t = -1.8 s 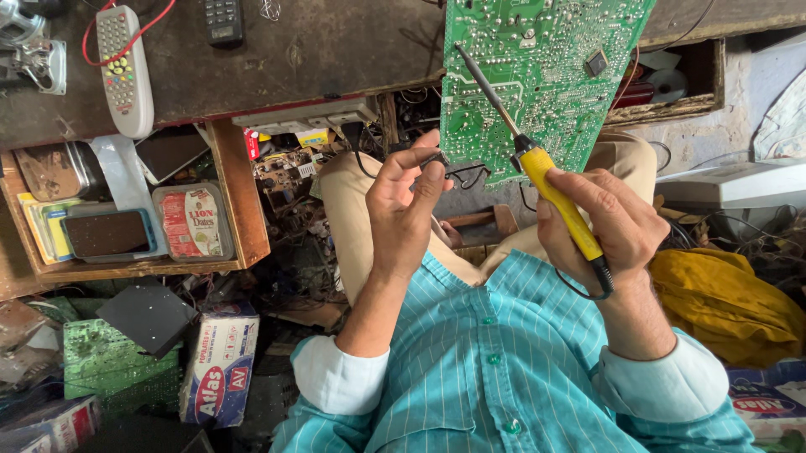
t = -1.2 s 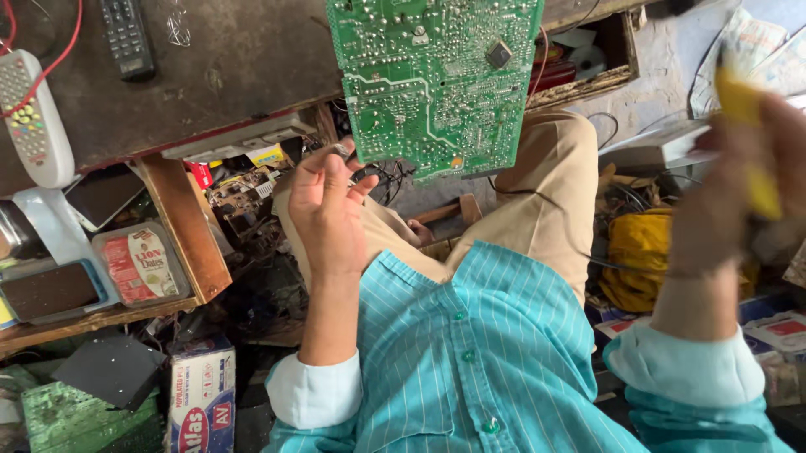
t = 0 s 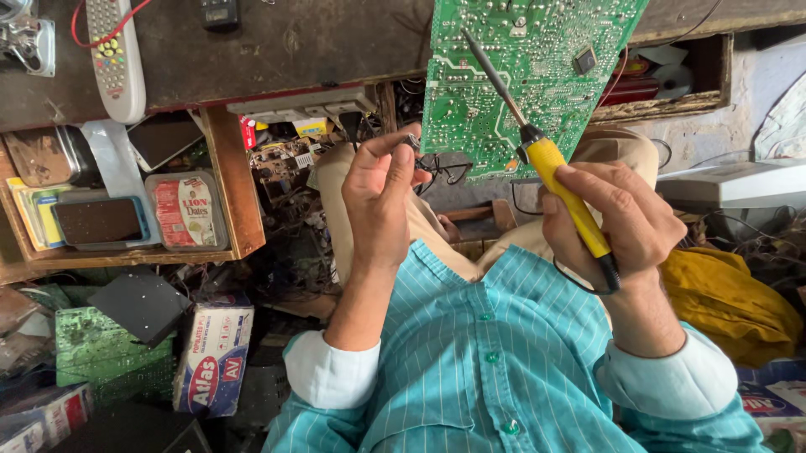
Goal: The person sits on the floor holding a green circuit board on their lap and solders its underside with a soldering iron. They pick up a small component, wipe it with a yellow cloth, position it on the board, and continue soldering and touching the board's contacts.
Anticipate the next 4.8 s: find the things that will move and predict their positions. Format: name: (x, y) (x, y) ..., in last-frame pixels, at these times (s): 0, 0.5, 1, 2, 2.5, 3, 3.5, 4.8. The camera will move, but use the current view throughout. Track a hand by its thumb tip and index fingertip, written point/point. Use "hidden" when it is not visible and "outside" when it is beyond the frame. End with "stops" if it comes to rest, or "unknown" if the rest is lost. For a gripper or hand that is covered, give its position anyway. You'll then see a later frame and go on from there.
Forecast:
right hand: (553, 185)/(568, 165) (548, 180)/(560, 159) (551, 183)/(563, 159) (570, 185)/(587, 165) (551, 182)/(564, 161) (551, 185)/(561, 163) (558, 185)/(571, 164) (550, 188)/(561, 166)

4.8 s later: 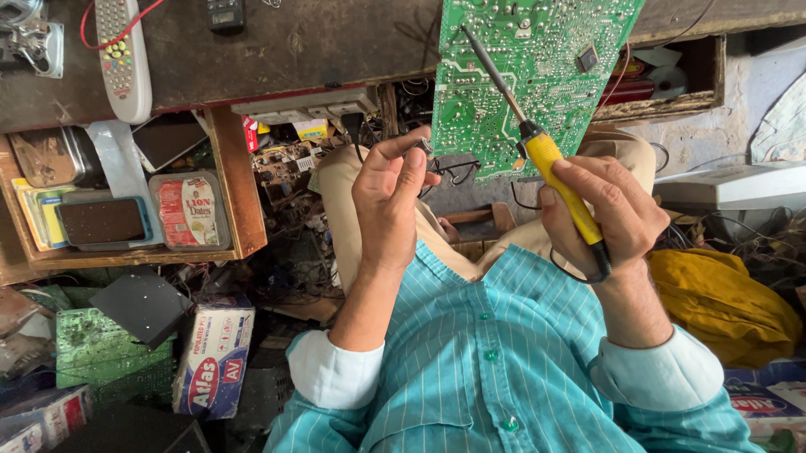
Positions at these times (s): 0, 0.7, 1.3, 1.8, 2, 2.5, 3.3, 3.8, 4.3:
yellow soldering iron: (542, 152) (540, 156) (663, 149) (782, 184) (744, 196) hidden hidden hidden hidden
small cylindrical capacitor: (423, 147) (421, 147) (416, 141) (399, 123) (389, 128) (424, 156) (429, 136) (483, 176) (531, 226)
left hand: (417, 154)/(421, 138) (418, 155)/(422, 138) (411, 149)/(415, 135) (391, 130)/(395, 123) (383, 137)/(385, 131) (426, 165)/(422, 144) (435, 150)/(424, 135) (482, 192)/(478, 173) (506, 254)/(505, 234)
right hand: (552, 185)/(563, 163) (550, 184)/(560, 163) (665, 207)/(684, 189) (779, 216)/(787, 176) (683, 222)/(729, 210) (529, 108)/(531, 98) (538, 87)/(534, 76) (575, 210)/(565, 190) (545, 222)/(525, 214)

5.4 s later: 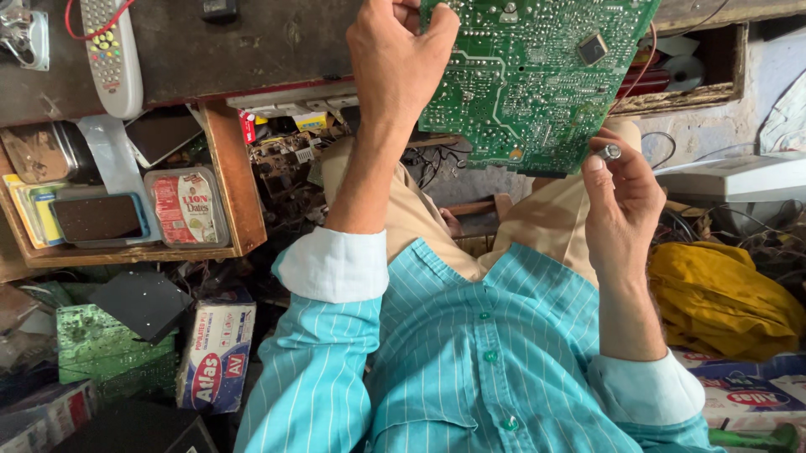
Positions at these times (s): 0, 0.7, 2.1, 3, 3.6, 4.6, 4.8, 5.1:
green and brown circuit board: (529, 57) (538, 51) (592, 63) (592, 60) (593, 52) (528, 55) (515, 53) (513, 54)
small cylindrical capacitor: (609, 152) (623, 140) (555, 102) (568, 93) (587, 65) (610, 133) (582, 123) (581, 113)
left hand: (442, 4)/(422, 1) (429, 59)/(435, 45) (503, 73)/(513, 42) (500, 81)/(512, 47) (500, 83)/(512, 48) (420, 56)/(430, 36) (411, 59)/(420, 39) (405, 60)/(407, 36)
right hand: (594, 160)/(596, 140) (608, 149)/(605, 129) (537, 122)/(551, 81) (541, 111)/(556, 78) (556, 92)/(567, 62) (608, 140)/(597, 123) (578, 134)/(568, 111) (579, 119)/(564, 100)

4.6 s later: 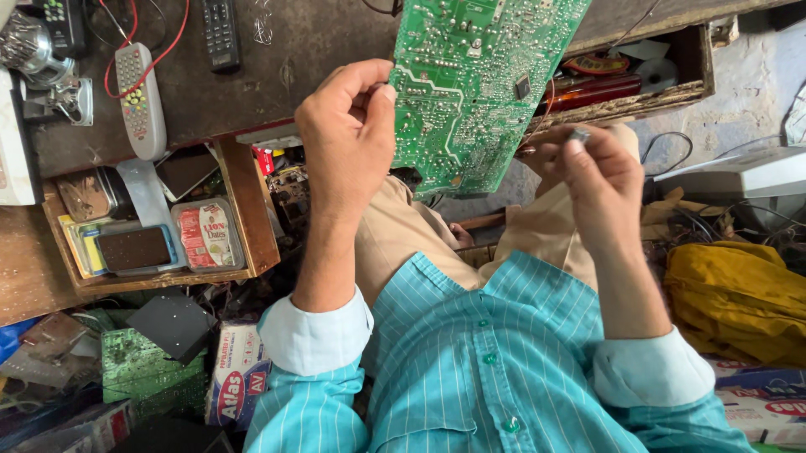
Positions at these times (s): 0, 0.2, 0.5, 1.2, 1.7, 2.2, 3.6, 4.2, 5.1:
green and brown circuit board: (476, 76) (471, 74) (470, 75) (461, 66) (464, 52) (477, 30) (514, 35) (515, 74) (521, 79)
small cylindrical capacitor: (577, 137) (548, 130) (544, 121) (605, 76) (651, 73) (507, 99) (625, 169) (686, 169) (719, 132)
left hand: (384, 85)/(389, 68) (377, 88)/(384, 71) (374, 90)/(374, 69) (360, 83)/(358, 54) (354, 109)/(342, 84) (420, 67)/outside (588, 127)/(581, 118) (618, 140)/(599, 131) (663, 147)/(680, 107)
right hand: (575, 143)/(565, 129) (545, 140)/(535, 120) (542, 126)/(528, 110) (598, 85)/(580, 73) (655, 83)/(630, 70) (521, 97)/(495, 95) (652, 176)/(608, 151) (730, 171)/(664, 158) (773, 168)/(711, 143)

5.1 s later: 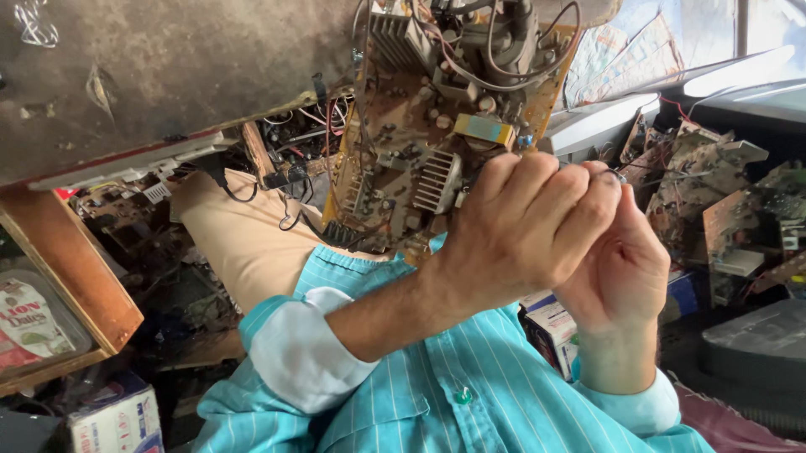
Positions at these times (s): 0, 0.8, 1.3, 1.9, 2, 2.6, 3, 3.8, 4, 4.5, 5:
green and brown circuit board: (443, 120) (452, 115) (499, 132) (503, 120) (502, 126) (509, 129) (515, 131) (513, 128) (514, 128) (514, 132) (523, 131)
small cylindrical capacitor: (613, 179) (461, 201) (564, 46) (596, 108) (622, 123) (545, 105) (538, 104) (539, 107) (540, 108) (540, 106) (534, 99)
left hand: (590, 203)/(606, 178) (460, 210)/(460, 176) (545, 70)/(561, 25) (581, 116)/(591, 93) (593, 127)/(614, 102) (538, 95)/(547, 90) (524, 91)/(530, 91) (527, 102)/(526, 100) (528, 100)/(529, 100) (526, 96)/(533, 96) (514, 86)/(529, 86)
right hand: (632, 192)/(597, 177) (609, 188)/(566, 138) (620, 199)/(564, 146) (630, 205)/(569, 146) (627, 208)/(567, 147) (626, 209)/(565, 146) (629, 214)/(569, 146) (630, 214)/(564, 144) (629, 215)/(565, 146) (633, 222)/(566, 151) (639, 219)/(572, 146)

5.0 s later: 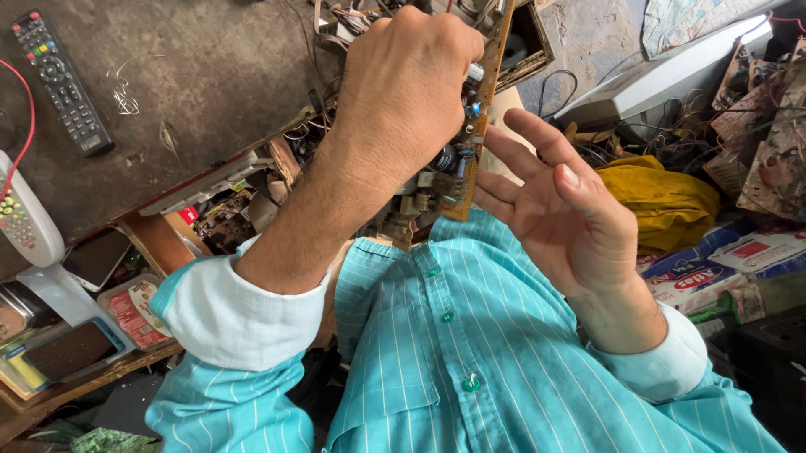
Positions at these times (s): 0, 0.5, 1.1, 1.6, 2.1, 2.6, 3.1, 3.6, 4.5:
green and brown circuit board: (441, 107) (443, 113) (442, 113) (425, 94) (417, 69) (434, 69) (437, 68) (436, 73) (366, 113)
small cylindrical capacitor: (475, 72) (479, 79) (484, 84) (465, 86) (458, 85) (461, 89) (466, 91) (461, 90) (269, 83)
left hand: (451, 64)/(465, 60) (457, 63)/(470, 66) (461, 79)/(470, 76) (454, 87)/(462, 52) (497, 111)/(440, 88) (487, 99)/(443, 91) (486, 98)/(454, 99) (483, 109)/(448, 93) (285, 99)/(278, 87)
right hand: (567, 174)/(510, 111) (570, 179)/(513, 116) (505, 183)/(499, 119) (476, 203)/(504, 108) (473, 210)/(501, 104) (483, 215)/(503, 111) (487, 214)/(501, 117) (482, 218)/(496, 113) (423, 190)/(422, 140)

